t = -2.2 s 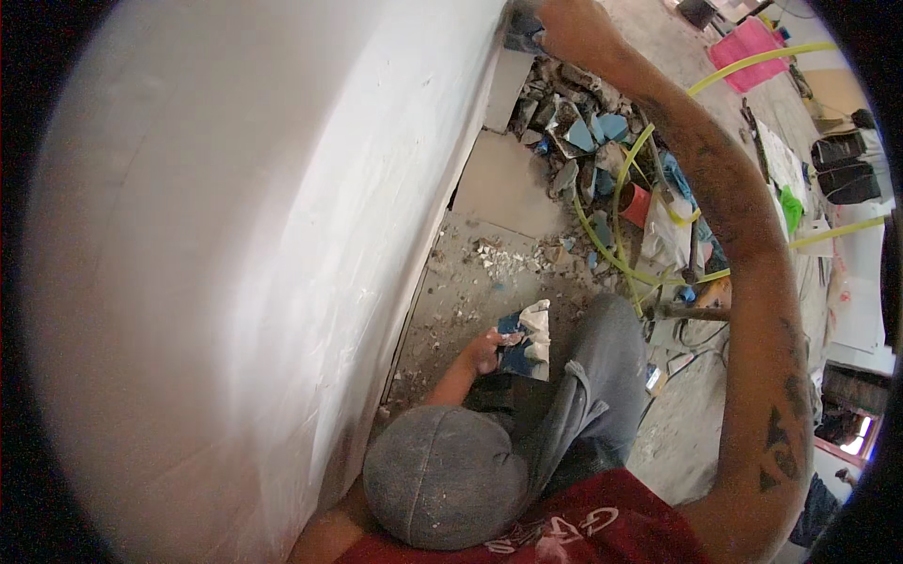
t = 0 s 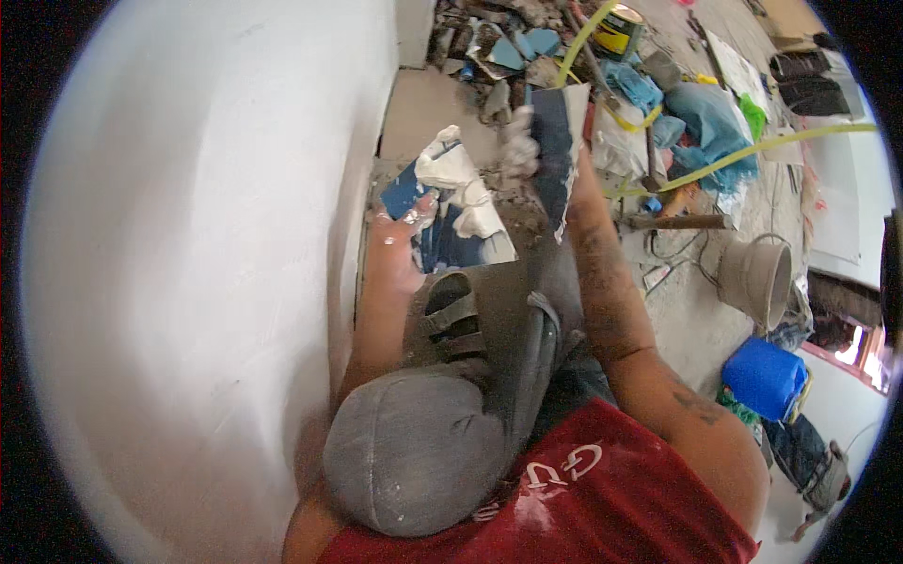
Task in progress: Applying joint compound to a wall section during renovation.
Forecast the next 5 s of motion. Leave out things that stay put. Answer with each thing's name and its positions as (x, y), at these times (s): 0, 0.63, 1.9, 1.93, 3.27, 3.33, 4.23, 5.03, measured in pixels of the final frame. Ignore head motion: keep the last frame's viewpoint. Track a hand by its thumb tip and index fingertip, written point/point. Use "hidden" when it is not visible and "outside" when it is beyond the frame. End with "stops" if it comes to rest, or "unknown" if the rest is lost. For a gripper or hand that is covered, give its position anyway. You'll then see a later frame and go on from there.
blue steel scraper with lumps of white compound: (449, 209) (445, 212) (450, 226) (459, 223) (413, 191) (414, 192) (418, 192) (425, 201)
wide steel scraper with black grip: (557, 148) (523, 196) (487, 191) (499, 191) (469, 259) (478, 240) (487, 209) (529, 200)
left hand: (428, 200)/(430, 181) (428, 201)/(431, 187) (432, 213)/(431, 198) (432, 211)/(430, 196) (405, 188)/(403, 183) (402, 186)/(403, 185) (406, 191)/(404, 183) (413, 193)/(407, 185)
right hand: (558, 125)/(525, 121) (517, 169)/(497, 178) (475, 160)/(467, 167) (482, 157)/(474, 162) (504, 277)/(469, 254) (516, 268)/(483, 243) (529, 230)/(488, 198) (540, 207)/(541, 183)

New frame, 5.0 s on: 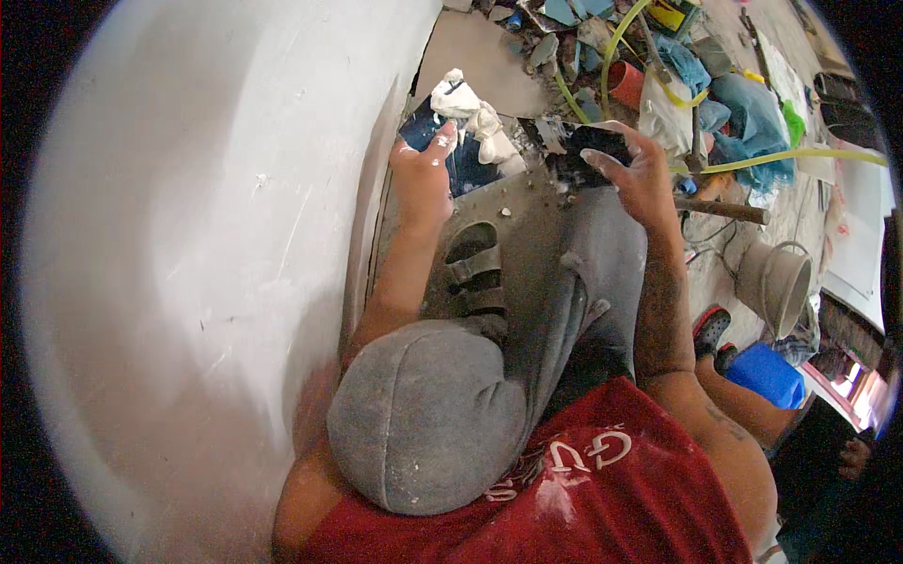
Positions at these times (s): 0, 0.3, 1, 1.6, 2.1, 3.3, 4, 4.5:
blue steel scraper with lumps of white compound: (463, 138) (455, 128) (465, 145) (476, 166) (471, 145) (503, 198) (458, 147) (453, 129)
wide steel scraper with black grip: (576, 149) (541, 154) (609, 95) (603, 100) (600, 87) (483, 4) (552, 68) (570, 153)
left hand: (450, 128)/(444, 120) (448, 120)/(446, 120) (453, 137)/(452, 128) (458, 157)/(458, 156) (464, 142)/(453, 136) (484, 188)/(486, 190) (450, 144)/(446, 134) (444, 165)/(437, 122)
right hand: (586, 159)/(589, 135) (563, 157)/(560, 134) (632, 93)/(624, 72) (619, 116)/(623, 84) (611, 96)/(616, 67) (487, 6)/outside (567, 69)/(577, 40) (584, 161)/(588, 134)

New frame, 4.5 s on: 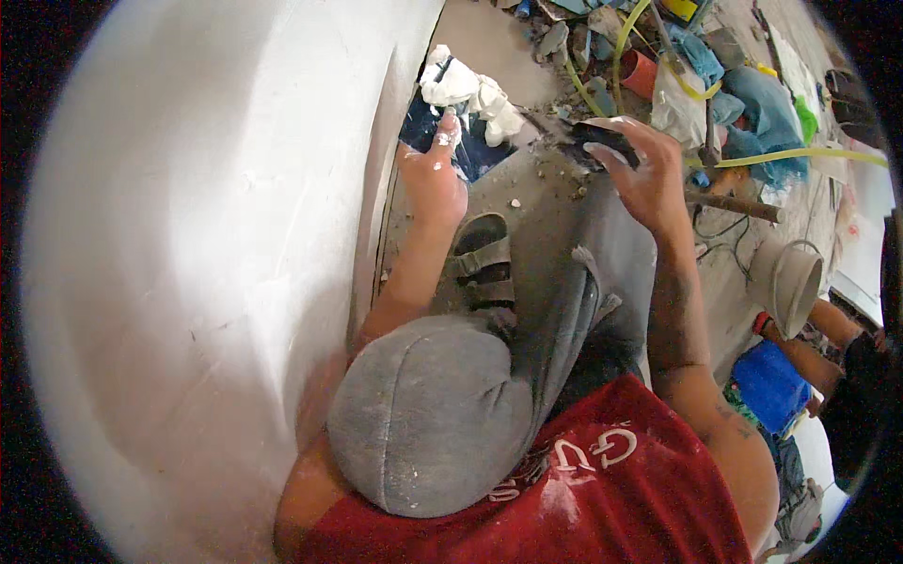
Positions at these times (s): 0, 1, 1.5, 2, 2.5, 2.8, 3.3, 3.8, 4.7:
blue steel scraper with lumps of white compound: (459, 117) (465, 109) (464, 116) (518, 223) (528, 222) stops
wide steel scraper with black grip: (581, 142) (567, 131) (602, 109) (475, 10) (461, 4) outside outside outside outside
left hand: (450, 154)/(442, 110) (453, 130)/(442, 113) (448, 133)/(437, 114) (503, 223)/(519, 211) (514, 217)/(523, 215) (514, 210)/(518, 209) (507, 226)/(514, 222) (514, 220)/(526, 213) (509, 219)/(525, 223)
right hand: (596, 151)/(600, 123) (573, 147)/(581, 122) (613, 132)/(612, 106) (502, 26)/(496, 16) (479, 19)/(476, 15) (471, 9)/(472, 8) outside outside outside

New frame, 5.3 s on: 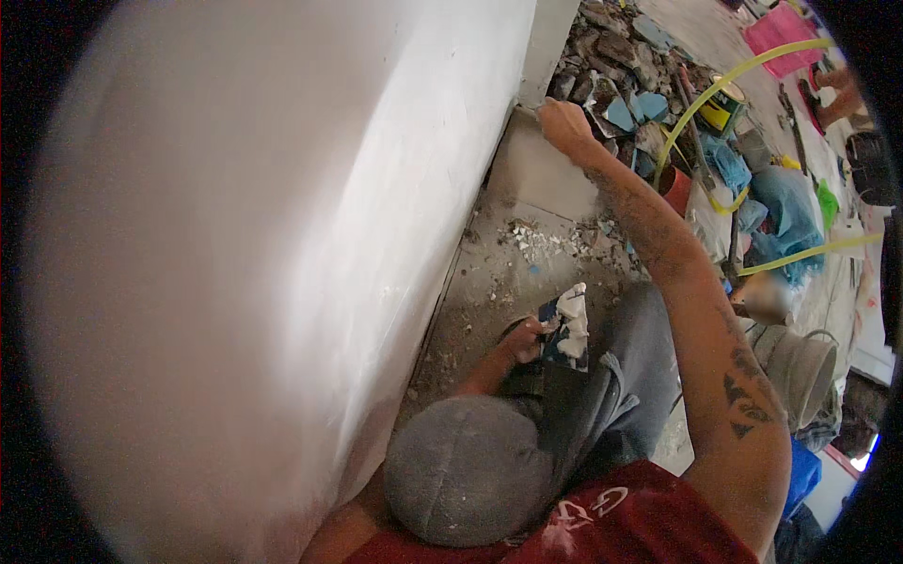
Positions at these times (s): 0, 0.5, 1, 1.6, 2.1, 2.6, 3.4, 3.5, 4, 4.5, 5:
wide steel scraper with black grip: (531, 111) (533, 97) (539, 82) (549, 54) (572, 14) outside (593, 103) (598, 121) (547, 91) (550, 71) (576, 79)
left hand: (545, 333)/(555, 334) (554, 328)/(567, 323) (557, 322)/(569, 320) (556, 329)/(568, 324) (556, 321)/(568, 315) (554, 318)/(565, 319) (555, 318)/(565, 318) (563, 322)/(569, 323) (556, 324)/(568, 318) (552, 323)/(562, 318) (562, 317)/(570, 323)
right hand: (547, 120)/(548, 120) (551, 108)/(553, 109) (558, 90)/(559, 91) (572, 64)/(575, 64) (598, 27)/(611, 25) outside (605, 102)/(602, 70) (603, 124)/(599, 105) (568, 99)/(568, 90) (575, 73)/(572, 66) (593, 87)/(591, 66)

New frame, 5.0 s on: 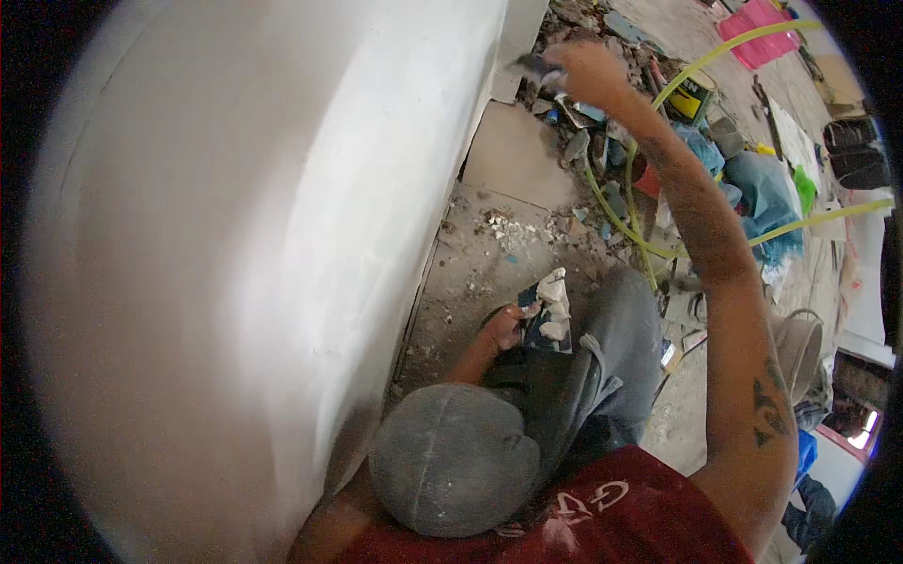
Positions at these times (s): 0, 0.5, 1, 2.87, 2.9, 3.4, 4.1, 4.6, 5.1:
blue steel scraper with lumps of white compound: (547, 313) (544, 315) (545, 314) (546, 309) (545, 308) (545, 309) (538, 291) (531, 254) (513, 253)
wide steel scraper with black grip: (538, 69) (503, 96) (496, 87) outside outside hidden hidden (662, 148) (708, 171)
left hand: (539, 304)/(548, 309) (525, 313)/(535, 315) (527, 312)/(541, 309) (533, 306)/(542, 301) (533, 304)/(542, 303) (532, 307)/(542, 304) (522, 290)/(528, 283) (510, 260)/(511, 241) (504, 244)/(493, 243)
right hand: (555, 76)/(552, 56) (527, 99)/(523, 92) (514, 90)/(515, 89) unknown

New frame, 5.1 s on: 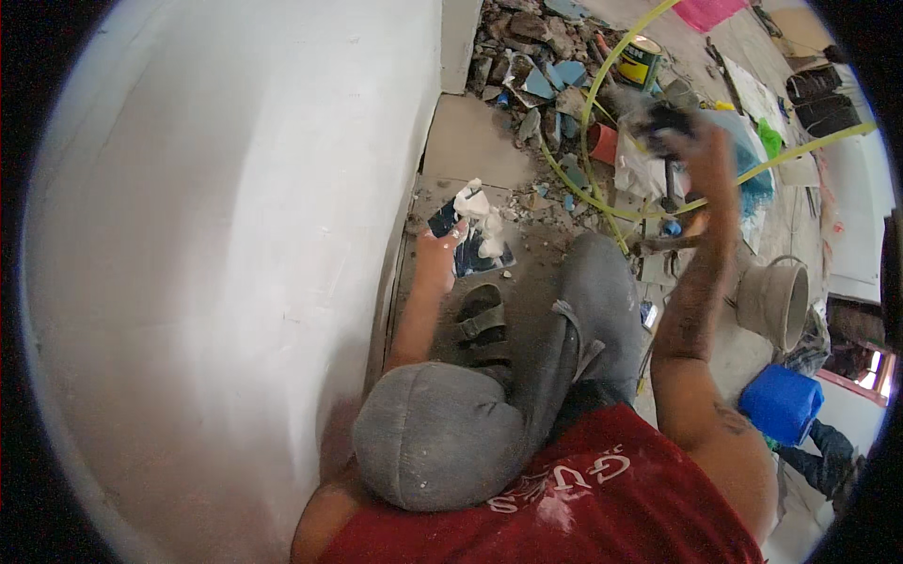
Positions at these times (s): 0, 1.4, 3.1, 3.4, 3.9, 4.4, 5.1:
wide steel scraper with black grip: (652, 124) (550, 192) hidden hidden hidden hidden hidden
right hand: (664, 136)/(672, 118) (582, 208)/(559, 186) unknown

